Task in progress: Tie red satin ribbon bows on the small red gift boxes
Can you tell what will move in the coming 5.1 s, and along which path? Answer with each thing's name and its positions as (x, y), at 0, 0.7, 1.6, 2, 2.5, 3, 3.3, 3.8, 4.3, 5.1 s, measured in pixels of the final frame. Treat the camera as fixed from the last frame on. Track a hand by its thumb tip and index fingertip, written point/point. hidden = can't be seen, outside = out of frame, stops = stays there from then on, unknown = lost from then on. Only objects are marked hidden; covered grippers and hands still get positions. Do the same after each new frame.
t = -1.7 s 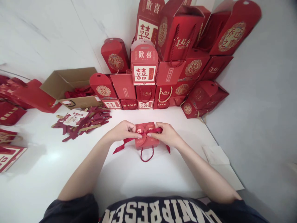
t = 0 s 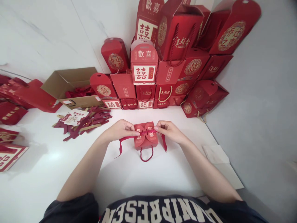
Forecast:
small red gift box with white label and cord handle: (146, 137) (145, 138) (146, 139) (143, 140) (144, 140) stops
left hand: (140, 135)/(134, 137) (141, 137)/(140, 129) (143, 137)/(142, 131) (137, 137)/(131, 137) (134, 140)/(128, 140) (125, 149)/(124, 148) (137, 145)/(136, 147) (144, 137)/(144, 136) (143, 141)/(146, 133) (143, 137)/(140, 133)
right hand: (155, 128)/(159, 132) (153, 130)/(157, 134) (148, 138)/(158, 132) (154, 133)/(162, 137) (157, 135)/(160, 140) (157, 135)/(159, 141) (155, 136)/(158, 141) (156, 135)/(158, 140) (154, 138)/(147, 135) (146, 132)/(145, 132)

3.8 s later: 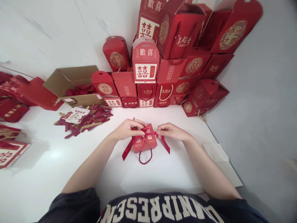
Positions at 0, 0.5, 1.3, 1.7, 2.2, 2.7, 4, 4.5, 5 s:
left hand: (145, 135)/(144, 133) (144, 138)/(146, 131) (144, 135)/(141, 131) (144, 135)/(140, 133) (143, 134)/(140, 133) (143, 131)/(141, 132) (141, 134)/(143, 135) (141, 133)/(134, 136) (138, 134)/(135, 138)
right hand: (157, 133)/(158, 138) (154, 136)/(148, 132) (146, 130)/(145, 130) (146, 130)/(144, 131) (145, 135)/(145, 133) (147, 135)/(145, 134) (149, 129)/(146, 131) (147, 135)/(145, 134) (152, 134)/(151, 135)

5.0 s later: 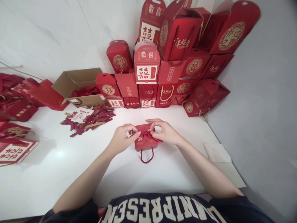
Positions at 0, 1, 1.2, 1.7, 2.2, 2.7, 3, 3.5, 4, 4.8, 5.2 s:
left hand: (139, 132)/(137, 136) (130, 137)/(138, 138) (131, 138)/(138, 136) (134, 134)/(141, 132) (142, 132)/(139, 135) (143, 128)/(143, 135) (143, 127)/(140, 135) (142, 126)/(142, 134) (143, 127)/(139, 135) (143, 123)/(145, 133) (148, 137)/(146, 133)
right hand: (153, 133)/(152, 133) (149, 132)/(150, 133) (149, 132)/(150, 134) (150, 131)/(150, 133) (151, 127)/(152, 133) (152, 127)/(152, 134) (153, 127)/(154, 134) (154, 125)/(152, 127) (152, 129)/(153, 133) (169, 135)/(173, 142) (153, 125)/(152, 125)

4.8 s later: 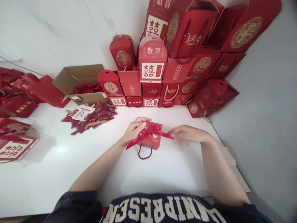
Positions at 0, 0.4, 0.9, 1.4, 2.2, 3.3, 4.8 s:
left hand: (146, 123)/(148, 133) (152, 138)/(149, 133) (151, 138)/(150, 131) (145, 127)/(143, 134) (152, 130)/(149, 128) (145, 130)/(143, 134) (145, 126)/(140, 134)
right hand: (173, 136)/(177, 143) (157, 125)/(156, 125) (158, 128)/(160, 133) (158, 128)/(160, 134) (151, 123)/(153, 129) (156, 127)/(158, 132) (162, 136)/(167, 145)

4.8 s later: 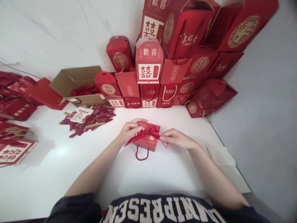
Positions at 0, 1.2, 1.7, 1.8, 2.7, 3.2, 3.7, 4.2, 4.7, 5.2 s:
left hand: (143, 128)/(138, 136) (147, 134)/(141, 137) (148, 133)/(142, 137) (149, 133)/(142, 137) (146, 138)/(139, 138) (146, 148)/(148, 134) (147, 147)/(142, 140) (141, 132)/(136, 123) (139, 142)/(129, 147) (132, 143)/(127, 143)
right hand: (161, 138)/(166, 147) (140, 156)/(131, 152) (158, 152)/(151, 152) (160, 133)/(156, 130) (163, 125)/(162, 125) (167, 133)/(165, 132) (153, 133)/(156, 136) (154, 129)/(156, 134) (153, 127)/(154, 133) (156, 121)/(152, 123)

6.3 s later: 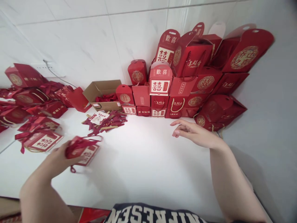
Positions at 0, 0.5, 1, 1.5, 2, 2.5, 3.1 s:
small red gift box with white label and cord handle: (84, 152) (70, 148) (53, 142) stops
small red gift box with gold round emblem: (222, 109) (222, 109) (222, 107) (210, 110) (157, 144) (152, 145) (152, 146)
right hand: (177, 131)/(172, 127) (190, 127)/(184, 122) (231, 108)/(234, 106) (214, 108)/(214, 109) (170, 147)/(165, 150) (164, 153)/(163, 157) (166, 155)/(160, 158)

